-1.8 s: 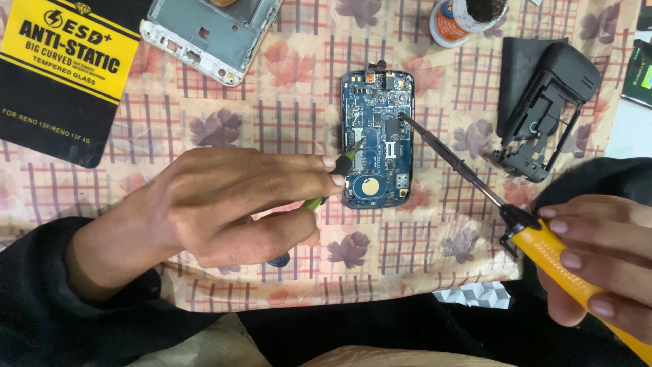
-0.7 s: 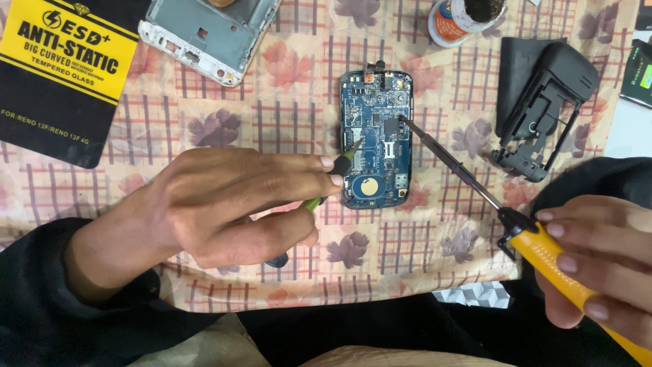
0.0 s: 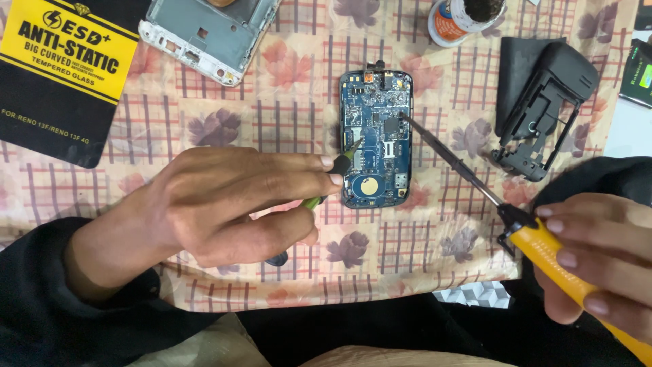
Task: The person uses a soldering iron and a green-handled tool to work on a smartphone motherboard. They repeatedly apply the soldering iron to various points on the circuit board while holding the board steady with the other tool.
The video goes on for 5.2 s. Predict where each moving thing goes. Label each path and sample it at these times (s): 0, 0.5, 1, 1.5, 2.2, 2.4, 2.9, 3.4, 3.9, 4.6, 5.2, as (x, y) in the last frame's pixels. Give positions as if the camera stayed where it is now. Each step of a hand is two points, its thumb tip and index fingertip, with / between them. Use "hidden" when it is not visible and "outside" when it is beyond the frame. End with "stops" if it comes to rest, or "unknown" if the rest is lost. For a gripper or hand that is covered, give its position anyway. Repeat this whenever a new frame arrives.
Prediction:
yellow-handled soldering iron: (517, 219) (517, 217) (528, 223) (518, 221) (527, 225) (520, 232) (514, 242) (520, 243) (517, 243) (533, 249) (541, 220)
right hand: (530, 293)/(597, 297) (541, 301)/(596, 290) (559, 305)/(596, 297) (539, 293)/(601, 293) (594, 328)/(626, 296) (570, 322)/(601, 295) (569, 314)/(602, 299) (560, 322)/(611, 306) (570, 320)/(613, 306) (591, 341)/(600, 288) (583, 294)/(597, 261)

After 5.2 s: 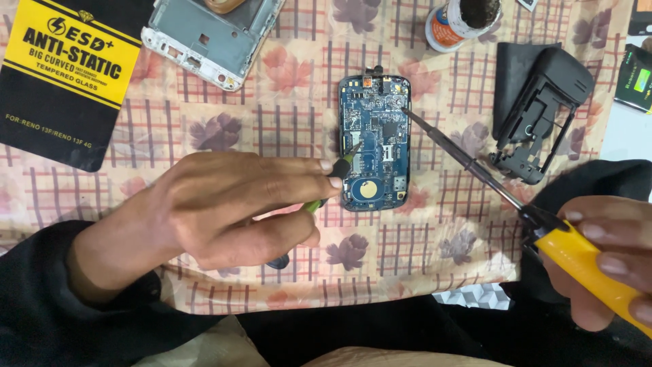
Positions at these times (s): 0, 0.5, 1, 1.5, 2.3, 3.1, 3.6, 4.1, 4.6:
yellow-handled soldering iron: (540, 221) (554, 209) (598, 192) (549, 206) (524, 205) (524, 200) (524, 202) (526, 225) (519, 226)
green and black screwdriver: (314, 205) (311, 207) (297, 213) (294, 215) (299, 212) stops
left hand: (322, 213)/(303, 211) (315, 226)/(301, 211) (304, 246)/(276, 220) (299, 243)/(275, 224) (303, 235)/(288, 221) (303, 224)/(292, 213) (306, 221)/(297, 213) stops
right hand: (583, 294)/(596, 261) (595, 293)/(610, 261) outside (620, 295)/outside (581, 277)/(622, 257) (556, 253)/(553, 227) (575, 283)/(609, 253) (595, 307)/(607, 269) (605, 319)/(628, 278)

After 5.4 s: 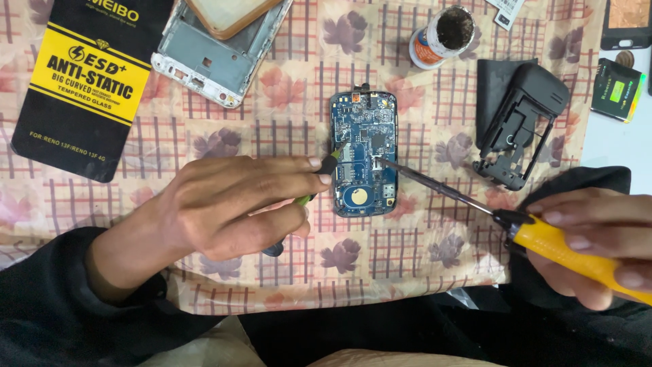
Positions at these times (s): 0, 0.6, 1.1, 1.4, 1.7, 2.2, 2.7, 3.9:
yellow-handled soldering iron: (512, 222) (532, 217) (530, 199) (515, 196) (512, 200) (512, 200) (519, 207) (517, 213)
green and black screwdriver: (304, 200) (301, 202) (303, 207) (307, 205) (310, 208) (308, 205) (309, 206) (314, 229)
left hand: (308, 218)/(296, 203) (309, 223)/(296, 205) (302, 205)/(292, 210) (308, 208)/(294, 210) (302, 201)/(294, 217) (309, 200)/(300, 211) (306, 197)/(296, 213) (314, 220)/(306, 238)
right hand: (589, 304)/(607, 262) (596, 304)/(609, 264) (576, 279)/(596, 249) (564, 272)/(587, 245) (562, 269)/(589, 247) (571, 265)/(598, 248) (581, 281)/(597, 254) (576, 306)/(600, 270)

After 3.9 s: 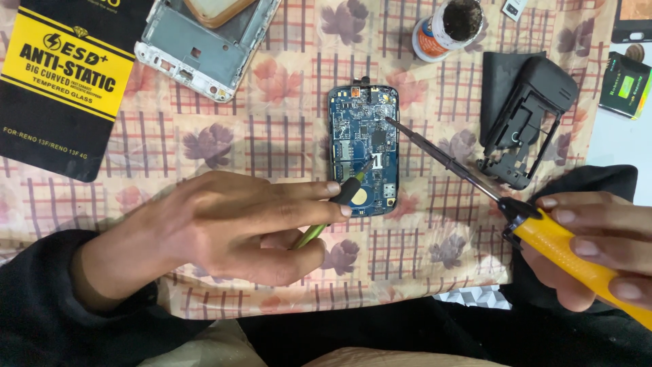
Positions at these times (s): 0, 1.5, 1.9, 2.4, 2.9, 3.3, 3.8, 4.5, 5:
green and black screwdriver: (315, 230) (312, 229) (312, 229) (313, 231) (315, 242) (316, 242) (321, 243) stops
left hand: (314, 221)/(306, 240) (307, 219)/(301, 241) (307, 213)/(301, 238) (310, 222)/(299, 243) (311, 265)/(304, 254) (319, 269)/(304, 247) (321, 261)/(306, 256) (320, 261)/(307, 255) (319, 272)/(307, 267)
right hand: (573, 305)/(599, 270) (570, 284)/(591, 260) (577, 294)/(597, 266) (574, 292)/(589, 262) (569, 303)/(598, 274) (565, 305)/(598, 274) (556, 306)/(594, 275) (559, 308)/(597, 277) (557, 310)/(599, 282)

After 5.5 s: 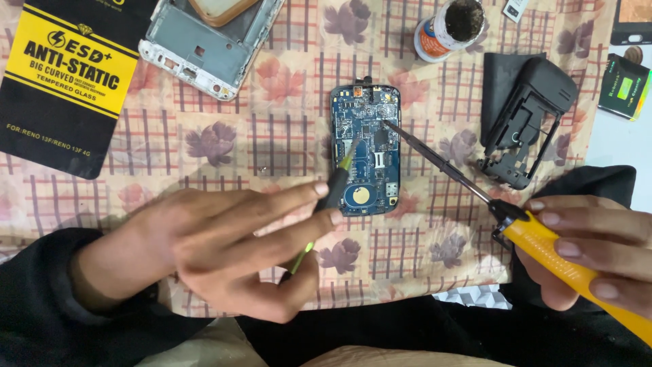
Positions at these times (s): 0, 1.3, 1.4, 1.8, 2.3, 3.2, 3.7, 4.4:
yellow-handled soldering iron: (507, 214) (509, 215) (508, 215) (509, 215) (507, 216) (518, 216) (523, 226) (520, 227)
green and black screwdriver: (316, 229) (215, 195) (214, 194) (216, 203) (282, 192) (306, 209) stops
left hand: (314, 253)/(300, 250) (236, 207)/(212, 185) (232, 205)/(211, 187) (238, 198)/(211, 199) (286, 230)/(263, 195) (310, 256)/(291, 217) (315, 249)/(297, 212) (318, 245)/(298, 212)
right hand: (551, 308)/(594, 283) (545, 306)/(593, 281) (547, 306)/(597, 281) (550, 305)/(595, 282) (544, 301)/(590, 283) (558, 313)/(604, 288) (566, 325)/(600, 295) (581, 332)/(615, 298)

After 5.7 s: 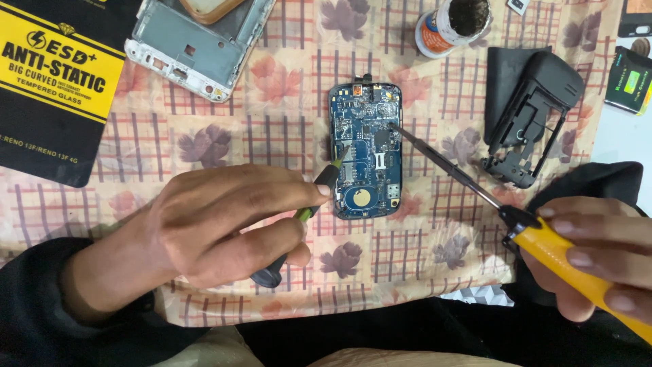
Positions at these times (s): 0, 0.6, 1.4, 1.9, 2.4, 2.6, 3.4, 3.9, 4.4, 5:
left hand: (316, 248)/(296, 217) (314, 251)/(293, 223) (318, 258)/(297, 232) (320, 257)/(297, 232) (321, 253)/(297, 228) (319, 258)/(296, 226) (314, 263)/(296, 228) stops
right hand: (562, 316)/(597, 290) (584, 310)/(587, 274) (586, 314)/(608, 285) (580, 325)/(605, 292) (572, 316)/(601, 290) (586, 311)/(602, 286) (547, 321)/(584, 294) (564, 314)/(590, 285) (575, 297)/(586, 277) (556, 298)/(587, 287)

